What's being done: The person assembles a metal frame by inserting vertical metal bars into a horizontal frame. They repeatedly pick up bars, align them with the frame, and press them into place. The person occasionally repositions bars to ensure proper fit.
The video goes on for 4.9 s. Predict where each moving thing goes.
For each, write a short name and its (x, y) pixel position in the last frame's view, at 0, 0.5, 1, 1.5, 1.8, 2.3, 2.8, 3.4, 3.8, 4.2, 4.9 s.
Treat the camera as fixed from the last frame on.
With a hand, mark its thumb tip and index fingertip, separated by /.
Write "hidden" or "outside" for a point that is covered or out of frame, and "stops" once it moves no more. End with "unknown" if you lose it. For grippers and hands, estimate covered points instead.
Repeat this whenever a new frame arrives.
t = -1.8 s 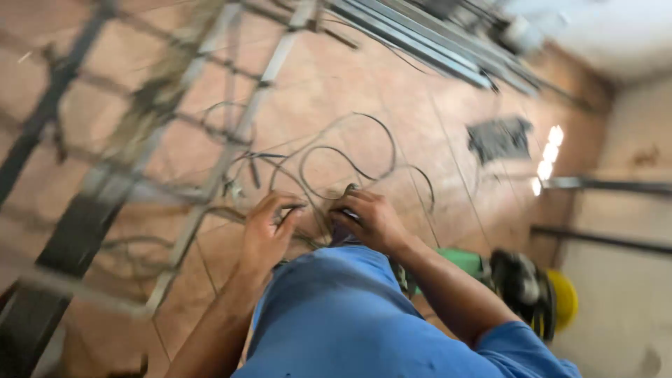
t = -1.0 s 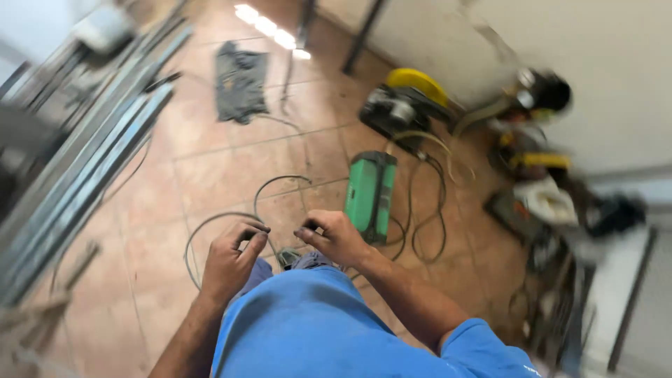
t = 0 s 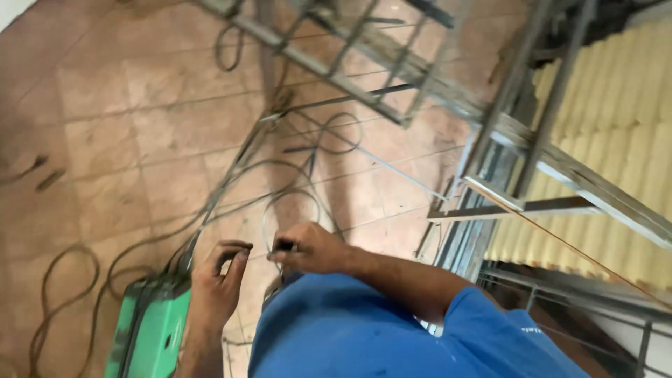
left hand: (243, 252)/(248, 254) (398, 200)/(397, 199) (340, 200)/(345, 202) (202, 205)/(201, 202) (107, 172)/(112, 172) outside outside outside outside outside outside
right hand: (269, 260)/(277, 257) (429, 222)/(429, 222) (395, 221)/(397, 222) (238, 218)/(243, 215) (142, 176)/(144, 178) outside outside outside outside outside (312, 31)/(321, 38)

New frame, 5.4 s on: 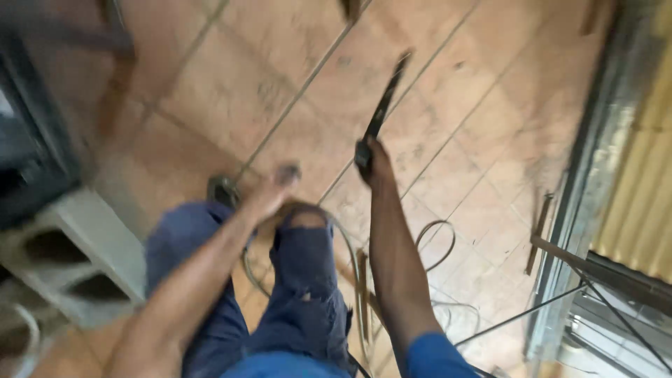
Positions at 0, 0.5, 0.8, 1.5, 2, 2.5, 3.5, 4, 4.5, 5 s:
flat metal bar with holes: (383, 108) outside hidden outside outside outside outside outside outside outside
left hand: (297, 180)/(295, 167) outside unknown
right hand: (367, 138)/(367, 142) outside outside outside outside outside outside outside outside outside

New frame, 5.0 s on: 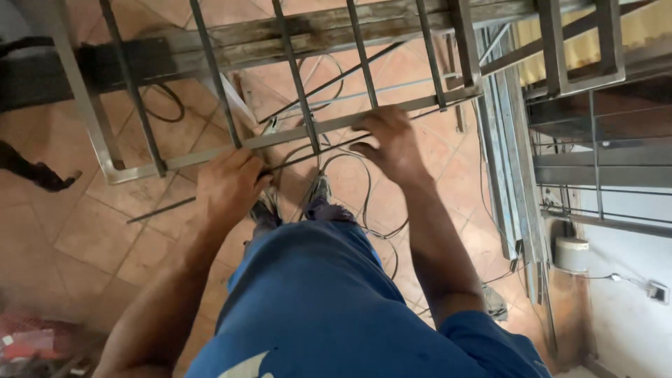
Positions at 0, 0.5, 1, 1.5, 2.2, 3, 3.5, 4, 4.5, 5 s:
flat metal bar with holes: (294, 161) (301, 157) (298, 157) (311, 143) (300, 146) (305, 148) (307, 150) (307, 152) (300, 151) (300, 145)
long round metal rod: (215, 73) (215, 73) (215, 73) (215, 73) (215, 73) (225, 86) (221, 87) (220, 90) (207, 86) (207, 86)
left hand: (269, 179)/(262, 168) (271, 175)/(256, 170) (276, 170)/(259, 164) (270, 145)/(262, 146) (266, 157)/(259, 148) (237, 102)/(238, 118) (236, 107)/(237, 125) (235, 107)/(236, 124) (242, 187)/(228, 145) (151, 148)/(131, 144)
right hand: (347, 147)/(354, 127) (373, 139)/(369, 140) (375, 128)/(358, 138) (382, 126)/(362, 134) (348, 130)/(341, 132) (326, 135)/(324, 141) (326, 136)/(326, 143) (328, 137)/(327, 144) (327, 135)/(327, 141) (329, 131)/(327, 138)

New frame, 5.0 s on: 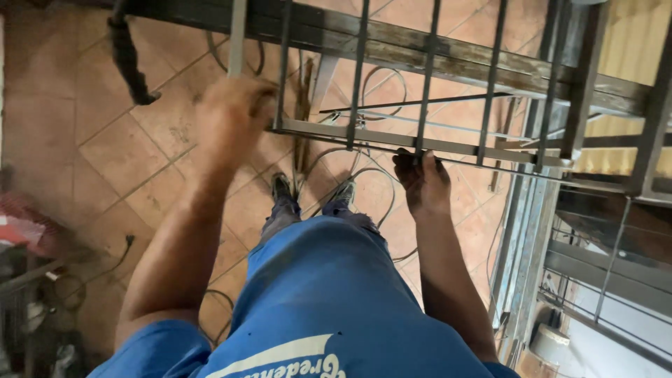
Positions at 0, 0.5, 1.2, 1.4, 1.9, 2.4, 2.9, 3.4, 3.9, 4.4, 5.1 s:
flat metal bar with holes: (394, 151) (399, 151) (399, 156) (400, 155) (385, 155) (359, 163) (358, 164) (377, 163) (367, 157) (376, 150) (392, 153)
left hand: (278, 104)/(267, 94) (291, 76)/(278, 81) (292, 96)/(274, 91) (291, 95)/(272, 92) (256, 151)/(254, 136) (257, 149)/(250, 138) (258, 146)/(243, 142) (258, 148)/(245, 139) (254, 149)/(243, 138) (330, 120)/(323, 114) (363, 105)/(339, 89)
right hand: (430, 150)/(421, 155) (435, 152)/(418, 163) (436, 155)/(417, 155) (435, 155)/(417, 155) (423, 160)/(417, 169) (262, 102)/(285, 101) (271, 91)/(279, 103) (359, 132)/(362, 120) (374, 158)/(385, 156) (376, 152)/(387, 150) (381, 150)/(399, 143)

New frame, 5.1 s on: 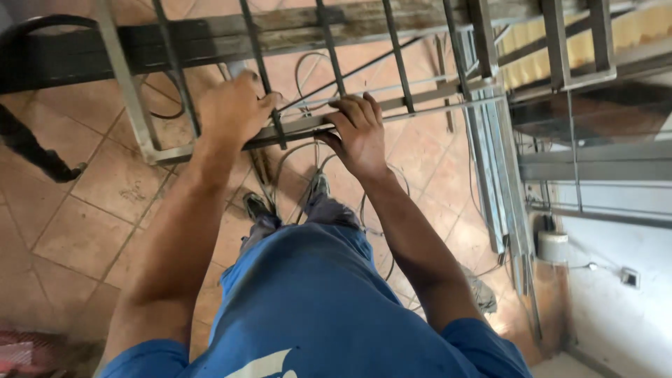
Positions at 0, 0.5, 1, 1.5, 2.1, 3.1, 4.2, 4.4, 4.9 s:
flat metal bar with holes: (323, 130) (353, 125) (355, 126) (357, 124) (351, 125) (323, 124) (321, 110) (316, 103) (309, 37)
long round metal rod: (262, 73) (251, 53) stops
long round metal rod: (332, 53) (330, 46) (321, 38) stops
long round metal rod: (399, 57) (399, 57) (397, 47) (393, 49) (384, 14) stops
long round metal rod: (457, 50) (457, 50) (457, 50) (457, 50) (457, 48) outside stops
left hand: (278, 95)/(250, 88) (393, 63)/(379, 68) (403, 49)/(398, 67) (402, 54)/(393, 73) (470, 48)/(461, 61) (267, 144)/(256, 140) (251, 131)/(237, 119) (251, 123)/(238, 111) (230, 48)/(215, 50)
right hand: (312, 132)/(325, 118) (435, 106)/(408, 120) (430, 105)/(406, 113) (428, 105)/(407, 118) (425, 102)/(410, 116) (416, 110)/(412, 86) (419, 94)/(426, 84) (417, 84)/(421, 75) (409, 22)/(418, 10)

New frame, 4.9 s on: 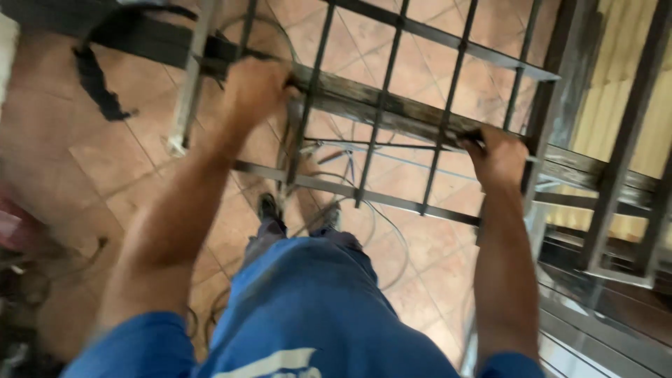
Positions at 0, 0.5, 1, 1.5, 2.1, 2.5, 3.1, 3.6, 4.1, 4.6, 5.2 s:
flat metal bar with holes: (368, 110) (368, 79) (375, 78) stops
long round metal rod: (247, 29) (247, 29) (247, 29) (242, 41) (235, 27) (245, 10) (246, 18) stops
long round metal rod: (311, 94) (311, 94) (311, 94) (311, 94) (311, 94) (311, 94) (311, 94) (321, 45) (321, 36) (320, 60) (328, 66)
long round metal rod: (381, 103) (381, 103) (381, 103) (381, 103) (387, 84) (391, 59) (394, 46) (391, 61) (390, 52) (388, 81) (388, 81)
long round metal rod: (448, 107) (443, 94) (438, 79) (448, 77) (448, 77) (448, 77) (448, 77) (448, 77) (448, 77) (452, 94) (458, 112)
long round metal rod: (520, 71) (520, 71) (520, 71) (520, 71) (520, 71) (520, 71) (520, 71) (520, 71) (520, 71) (520, 71) (504, 138)
left hand: (295, 89)/(283, 84) (305, 59)/(284, 49) (295, 131)/(285, 110) (202, 119)/(201, 111) (226, 124)/(223, 107) (233, 108)/(223, 94) (281, 116)/(272, 112) (309, 128)/(308, 140) (310, 125)/(310, 138) (309, 128)/(305, 139) (366, 173)/(361, 150)
right hand: (463, 141)/(476, 136) (465, 120)/(487, 117) (422, 148)/(432, 140) (376, 166)/(378, 165) (376, 165)/(376, 165) (376, 157)/(372, 164) (363, 146)/(362, 166) (364, 144)/(360, 161) (366, 136)/(358, 154) (427, 157)/(419, 175) (486, 175)/(482, 184)

